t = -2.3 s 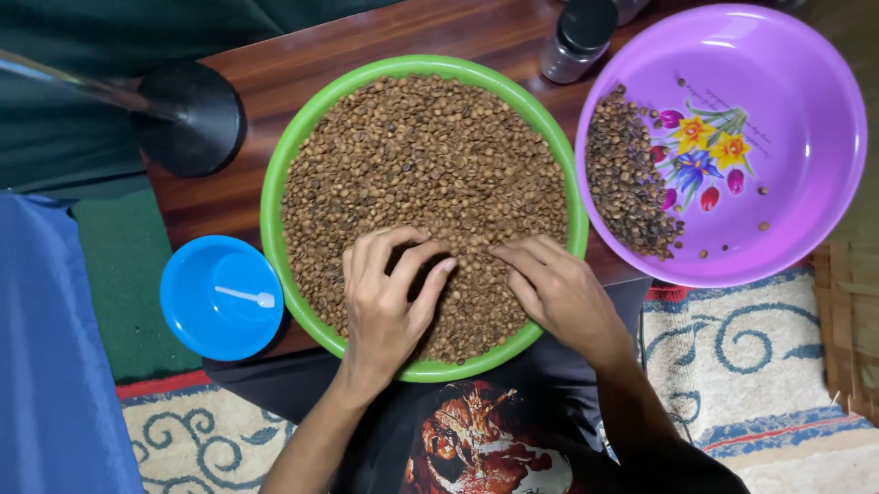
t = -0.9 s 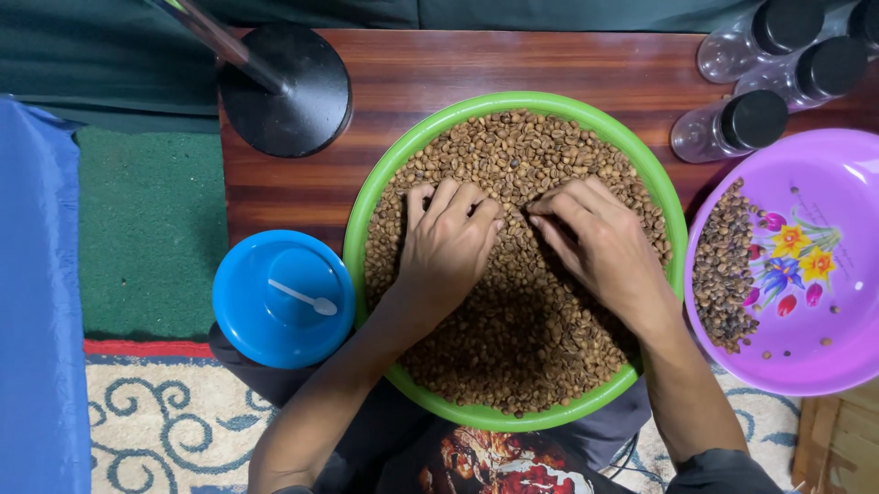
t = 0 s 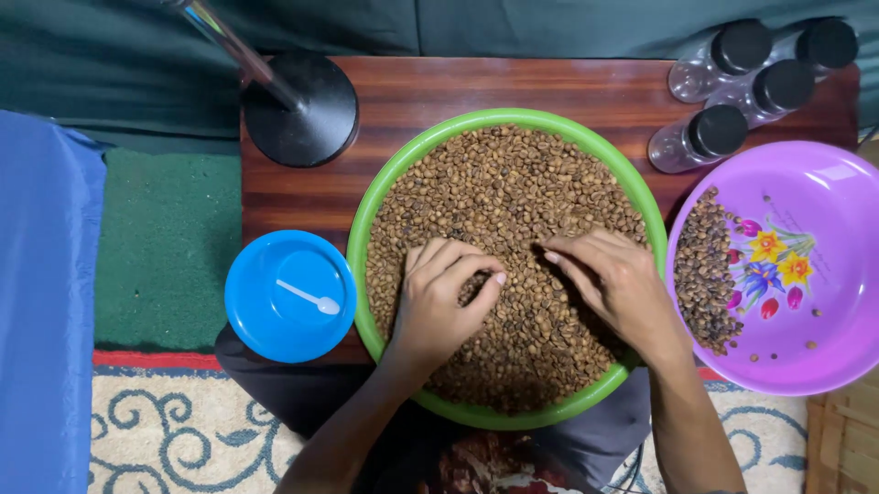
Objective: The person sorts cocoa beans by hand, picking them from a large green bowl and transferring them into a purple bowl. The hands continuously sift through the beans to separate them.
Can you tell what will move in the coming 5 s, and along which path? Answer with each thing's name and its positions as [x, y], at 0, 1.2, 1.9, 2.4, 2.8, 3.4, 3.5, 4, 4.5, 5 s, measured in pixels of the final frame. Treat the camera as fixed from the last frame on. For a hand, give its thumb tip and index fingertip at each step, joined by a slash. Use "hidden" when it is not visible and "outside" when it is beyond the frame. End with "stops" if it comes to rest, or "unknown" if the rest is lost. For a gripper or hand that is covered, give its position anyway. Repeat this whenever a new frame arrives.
cocoa bean: [537, 247] [734, 341] hidden hidden hidden hidden hidden hidden hidden hidden
cocoa bean: hidden hidden hidden hidden hidden hidden hidden [563, 258] [716, 306] hidden
left hand: [503, 275]/[502, 271] [694, 354]/[689, 326] [479, 307]/[474, 296] [487, 217]/[491, 197] [484, 192]/[487, 176] [487, 194]/[494, 186] [491, 196]/[495, 191] [535, 251]/[542, 243] [667, 329]/[671, 323] [685, 348]/[696, 311]
right hand: [550, 257]/[538, 244] [727, 354]/[730, 338] [545, 323]/[533, 307] [527, 227]/[523, 203] [508, 186]/[501, 166] [520, 182]/[520, 175] [524, 182]/[523, 174] [566, 265]/[570, 256] [715, 315]/[713, 305] [725, 347]/[735, 326]

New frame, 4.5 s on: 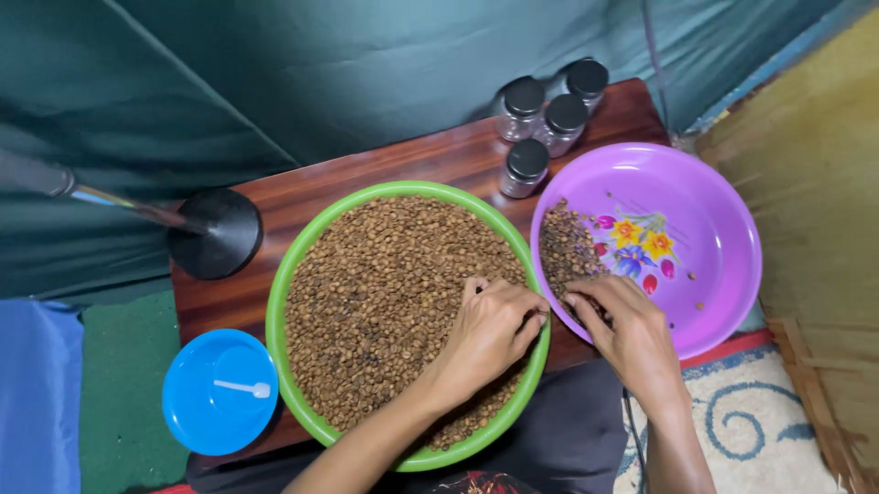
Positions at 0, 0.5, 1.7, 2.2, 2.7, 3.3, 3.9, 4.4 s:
left hand: [540, 322]/[543, 316] [560, 335]/[559, 300] [337, 321]/[337, 316] [334, 317]/[335, 310] [335, 310]/[341, 299] [332, 306]/[338, 299] [300, 321]/[319, 315] [297, 324]/[310, 320]
right hand: [568, 298]/[563, 290] [585, 323]/[587, 303] [393, 316]/[392, 311] [372, 306]/[363, 298] [380, 309]/[384, 294] [377, 295]/[375, 285] [371, 302]/[373, 290] [367, 296]/[360, 287]

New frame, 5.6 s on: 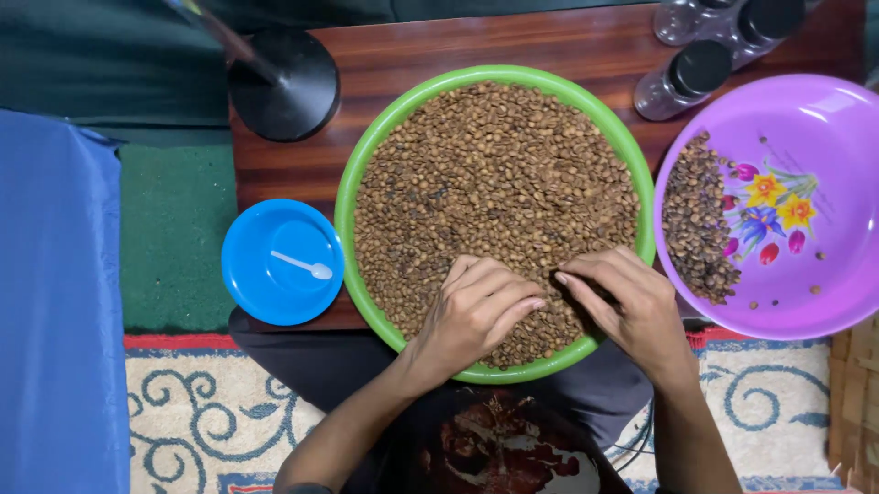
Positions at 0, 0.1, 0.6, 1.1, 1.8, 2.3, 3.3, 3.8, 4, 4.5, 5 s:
cocoa bean: [555, 272] [585, 278] [752, 285] hidden hidden hidden hidden hidden hidden hidden hidden
dark cocoa bean: hidden hidden hidden hidden hidden hidden hidden [515, 224] [523, 231] [533, 241] [550, 252]
left hand: [541, 304]/[548, 291] [577, 305]/[581, 293] [741, 295]/[737, 284] [642, 304]/[634, 272] [432, 247]/[430, 236] [417, 242]/[424, 240] [411, 240]/[418, 231] [432, 233]/[438, 229] [436, 231]/[441, 232] [453, 225]/[455, 224] [473, 248]/[475, 244]
right hand: [563, 281]/[559, 269] [592, 283]/[592, 274] [756, 288]/[761, 282] [663, 297]/[662, 287] [498, 272]/[494, 264] [494, 254]/[496, 246] [456, 233]/[467, 227] [515, 230]/[523, 235] [522, 234]/[528, 236] [534, 244]/[535, 242] [557, 260]/[554, 248]

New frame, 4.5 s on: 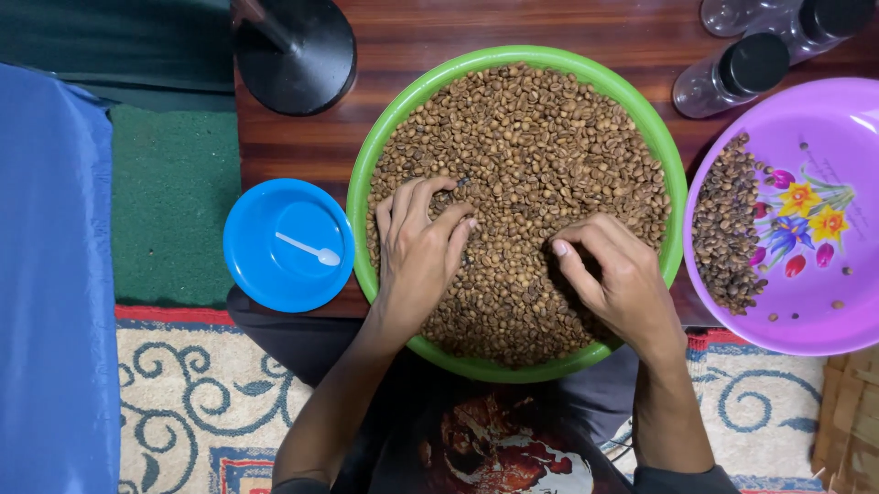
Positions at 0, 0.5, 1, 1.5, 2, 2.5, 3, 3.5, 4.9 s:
dark cocoa bean: [554, 240] [572, 254] [648, 273] [782, 294] hidden hidden hidden hidden hidden
left hand: [470, 218]/[471, 216] [492, 245]/[494, 241] [606, 282]/[618, 274] [781, 303]/[778, 292] [649, 302]/[644, 276] [526, 262]/[526, 247] [562, 211]/[560, 197] [566, 196]/[587, 199] [606, 213]/[594, 216]
right hand: [555, 244]/[555, 242] [579, 262]/[576, 250] [646, 278]/[648, 265] [782, 298]/[789, 284] [673, 291]/[662, 281] [624, 230]/[615, 214] [603, 201]/[603, 194] [680, 209]/[667, 230] [670, 247]/[672, 239]

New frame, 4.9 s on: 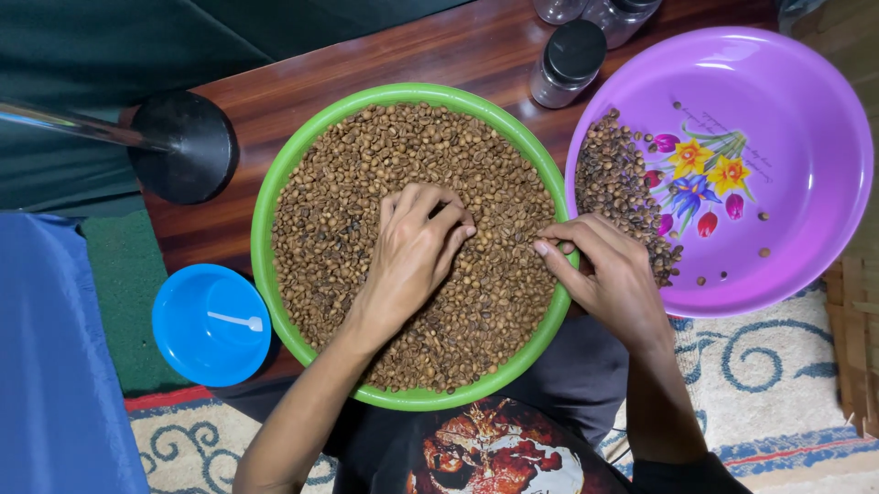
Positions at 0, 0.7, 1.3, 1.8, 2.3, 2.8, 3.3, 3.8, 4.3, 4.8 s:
cocoa bean: [537, 240] [608, 242] hidden hidden hidden hidden hidden hidden hidden hidden
cocoa bean: hidden hidden hidden hidden hidden hidden [427, 280] [438, 290] [482, 283] [639, 257]
left hand: [472, 227]/[468, 230] [576, 265]/[582, 244] [534, 280]/[521, 253] [388, 296]/[379, 280] [364, 300]/[359, 284] [366, 318]/[360, 303] [380, 315]/[382, 305] [394, 302]/[400, 295] [455, 305]/[454, 297] [617, 273]/[618, 261]
right hand: [540, 245]/[540, 236] [610, 244]/[611, 236] [576, 276]/[564, 268] [474, 294]/[459, 275] [418, 311]/[419, 293] [404, 304]/[411, 292] [425, 284]/[435, 273] [437, 291]/[442, 285] [487, 286]/[483, 285] [639, 257]/[652, 253]

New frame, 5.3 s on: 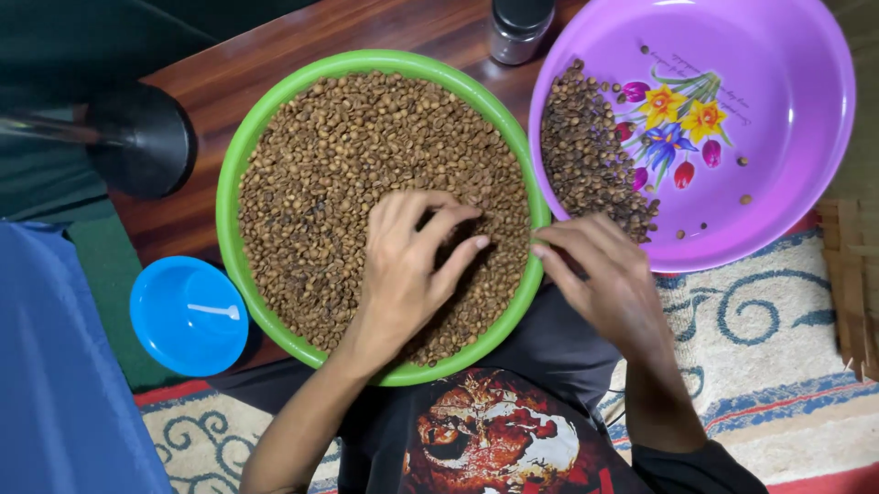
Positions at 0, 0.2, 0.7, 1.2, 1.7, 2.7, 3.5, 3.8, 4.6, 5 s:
cocoa bean: hidden hidden hidden hidden [407, 260] [414, 277] [617, 214] hidden hidden hidden
left hand: [485, 241]/[476, 216] [406, 287]/[392, 269] [357, 295]/[351, 282] [355, 298]/[351, 284] [364, 306]/[366, 307] [390, 293]/[395, 285] [581, 227]/[587, 192] [484, 259]/[477, 233] [409, 224]/[403, 202] [370, 219]/[363, 199]
right hand: [532, 247]/[532, 237] [456, 279]/[450, 269] [397, 293]/[394, 279] [392, 289]/[396, 278] [407, 268]/[417, 259] [420, 282]/[420, 280] [617, 216]/[623, 208] [515, 263]/[512, 252] [471, 209]/[465, 192] [452, 210]/[437, 196]

